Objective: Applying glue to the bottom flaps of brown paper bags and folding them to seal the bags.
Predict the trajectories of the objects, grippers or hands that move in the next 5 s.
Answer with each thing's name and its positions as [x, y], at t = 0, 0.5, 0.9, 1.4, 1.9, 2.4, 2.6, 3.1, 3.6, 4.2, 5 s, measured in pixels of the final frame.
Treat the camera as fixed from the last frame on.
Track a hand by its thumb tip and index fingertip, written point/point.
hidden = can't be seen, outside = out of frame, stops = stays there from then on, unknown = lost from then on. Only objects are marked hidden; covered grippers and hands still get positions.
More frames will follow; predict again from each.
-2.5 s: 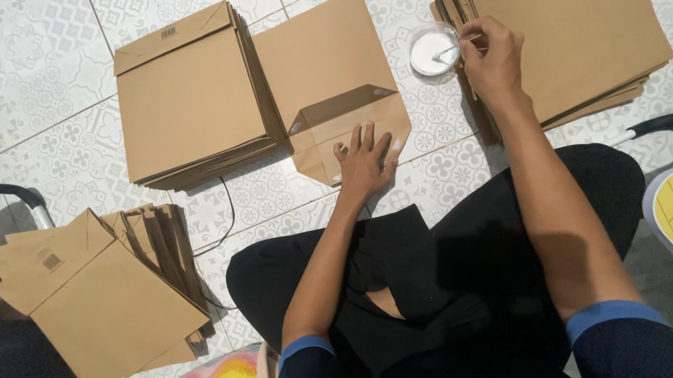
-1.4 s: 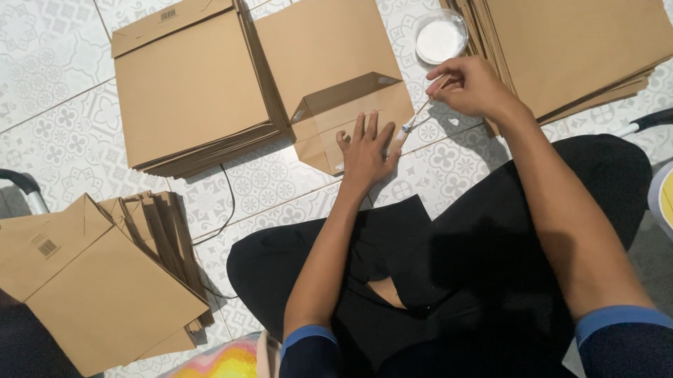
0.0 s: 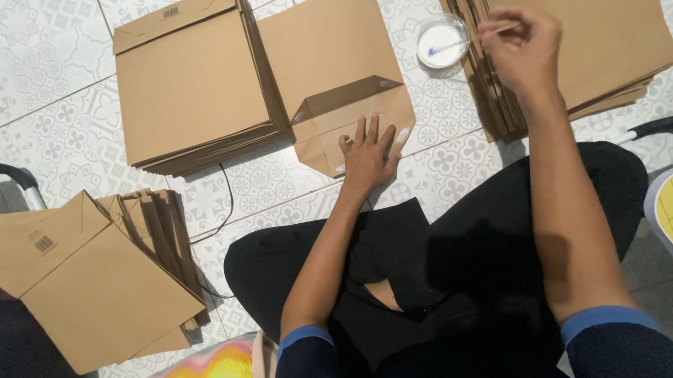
brown paper bag: [334, 79] [337, 77] [355, 66] [368, 62] [350, 74] [352, 72] [356, 74] [359, 77] stops
thin wooden glue brush: [463, 41] [460, 38] [464, 41] [465, 39] [452, 34] [356, 121] [348, 130] [343, 137] [353, 137] [357, 139] [350, 136]
left hand: [396, 155]/[391, 126] [398, 157]/[395, 126] [421, 143]/[416, 112] [354, 142]/[347, 125] [334, 162]/[326, 157] [338, 159]/[326, 136] [342, 157]/[330, 134] [339, 158]/[333, 135] stops
right hand: [488, 38]/[493, 13] [476, 34]/[470, 18] [478, 37]/[473, 18] [479, 34]/[478, 14] [466, 27]/[467, 14] [360, 113]/[356, 96] [353, 124]/[342, 110] [344, 132]/[333, 121] [350, 131]/[343, 120] stops

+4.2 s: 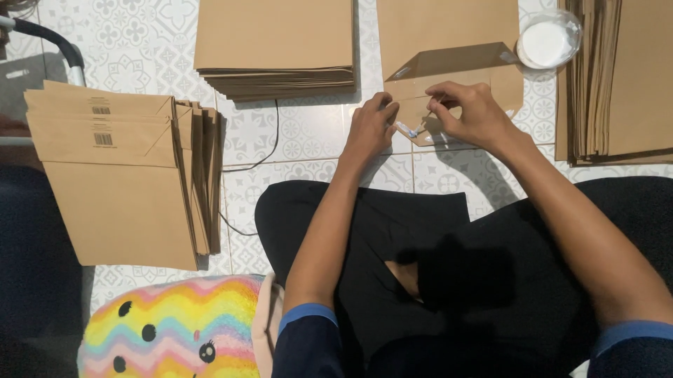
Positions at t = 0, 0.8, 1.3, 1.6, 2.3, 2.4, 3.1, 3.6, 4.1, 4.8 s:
thin wooden glue brush: [429, 116] [423, 111] [518, 40] [585, 21] [573, 65] stops
left hand: [394, 129]/[398, 110] [394, 132]/[400, 111] [392, 132]/[398, 112] [393, 130]/[396, 116] [392, 121]/[390, 111] [392, 120]/[389, 102] [391, 124]/[382, 98] [391, 125]/[385, 97] [389, 124]/[383, 95] [388, 97]/[387, 99]
right hand: [434, 106]/[429, 94] [431, 105]/[426, 93] [552, 26]/[561, 14] [640, 10]/[647, 12] [463, 83]/[463, 83] [455, 100]/[456, 101] [406, 123]/[400, 118] [406, 120]/[394, 112] [430, 130]/[424, 130] [537, 99]/[531, 88]

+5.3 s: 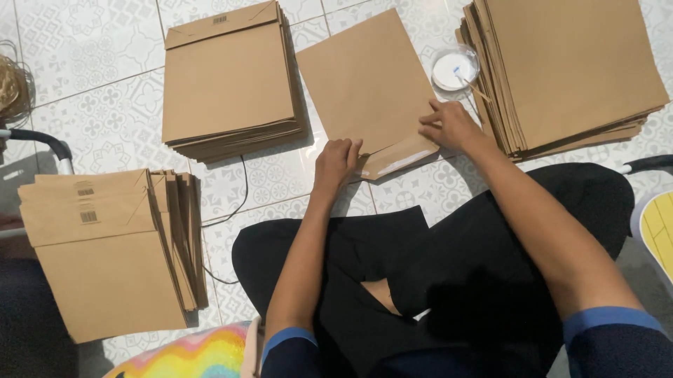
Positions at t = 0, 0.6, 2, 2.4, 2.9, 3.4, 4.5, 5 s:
left hand: [361, 140]/[351, 157] [358, 147]/[351, 153] [360, 148]/[353, 154] [358, 147]/[353, 153] [364, 182]/[359, 151] [361, 167]/[351, 135] [353, 170]/[347, 125] [355, 170]/[347, 125]
right hand: [421, 127]/[420, 119] [433, 116]/[435, 109] [426, 130]/[433, 112] [432, 118]/[431, 114] [431, 157]/[423, 128] [439, 137]/[427, 120] [357, 166]/[348, 139] [355, 167]/[371, 125]

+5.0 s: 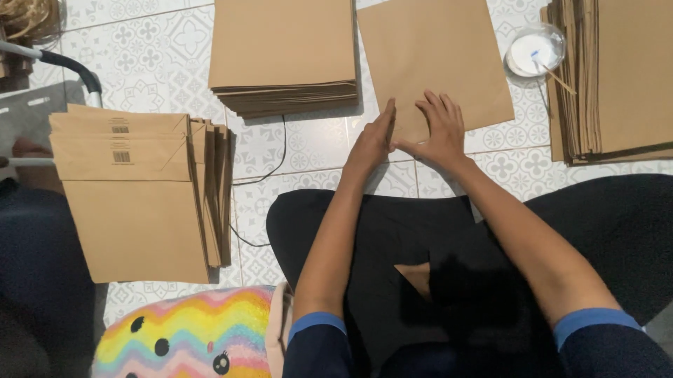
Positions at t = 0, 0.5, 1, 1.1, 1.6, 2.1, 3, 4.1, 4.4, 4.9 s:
brown paper bag: [435, 66] [436, 64] [436, 64] [435, 65] [433, 62] [432, 57] [429, 60] [430, 53] stops
left hand: [392, 149]/[393, 99] [391, 150]/[388, 101] [393, 148]/[392, 102] [395, 146]/[394, 103] [393, 136]/[393, 108] stops
right hand: [393, 145]/[417, 102] [408, 113]/[412, 106] [405, 119]/[408, 105] [408, 114]/[406, 107] [401, 156]/[396, 131] [401, 148]/[396, 123] [459, 114]/[460, 96] [453, 125]/[470, 98] [438, 127]/[453, 103] [406, 140]/[401, 115]

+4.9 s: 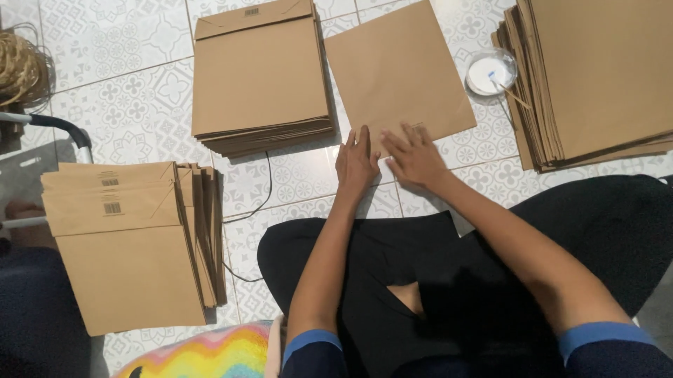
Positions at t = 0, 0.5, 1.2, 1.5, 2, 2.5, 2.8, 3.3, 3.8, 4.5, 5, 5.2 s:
brown paper bag: [400, 80] [399, 80] [399, 78] [397, 82] [399, 80] [388, 78] [387, 81] [386, 80] [386, 79] [384, 76] [391, 70] [395, 74]
left hand: [375, 154]/[363, 128] [364, 151]/[362, 129] [362, 152]/[365, 126] [363, 149]/[363, 128] [367, 149]/[365, 127] [394, 167]/[410, 141] [401, 160]/[407, 141] [404, 159]/[406, 141] [406, 159]/[404, 140] [396, 157]/[397, 141] [372, 162]/[380, 140] [372, 156]/[369, 123]
right hand: [387, 160]/[380, 138] [435, 136]/[435, 115] [377, 176]/[363, 160] [384, 152]/[379, 133] [446, 132]/[445, 114] [431, 140]/[425, 125] [463, 151]/[449, 138] [435, 138]/[417, 120] [469, 149]/[446, 139] [441, 148]/[434, 134] [443, 139]/[442, 109] [417, 145]/[409, 116]

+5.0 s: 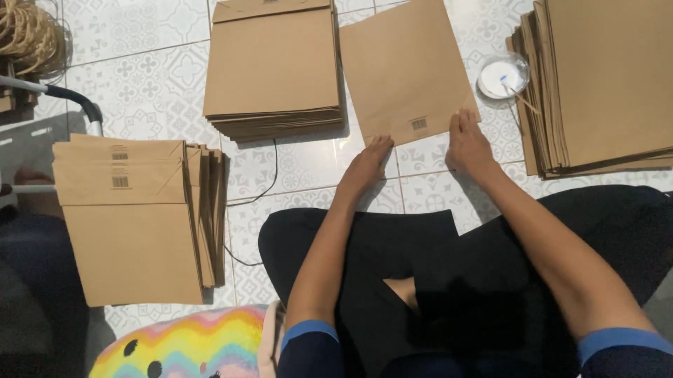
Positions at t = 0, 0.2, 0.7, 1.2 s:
brown paper bag: [408, 70] [412, 74] [410, 75] [422, 78]
left hand: [382, 161]/[391, 139] [383, 154]/[382, 121] [381, 158]/[384, 124] [389, 157]/[375, 134]
right hand: [455, 143]/[456, 113] [428, 147]/[423, 117] [432, 139]/[433, 119] [459, 131]/[473, 124]

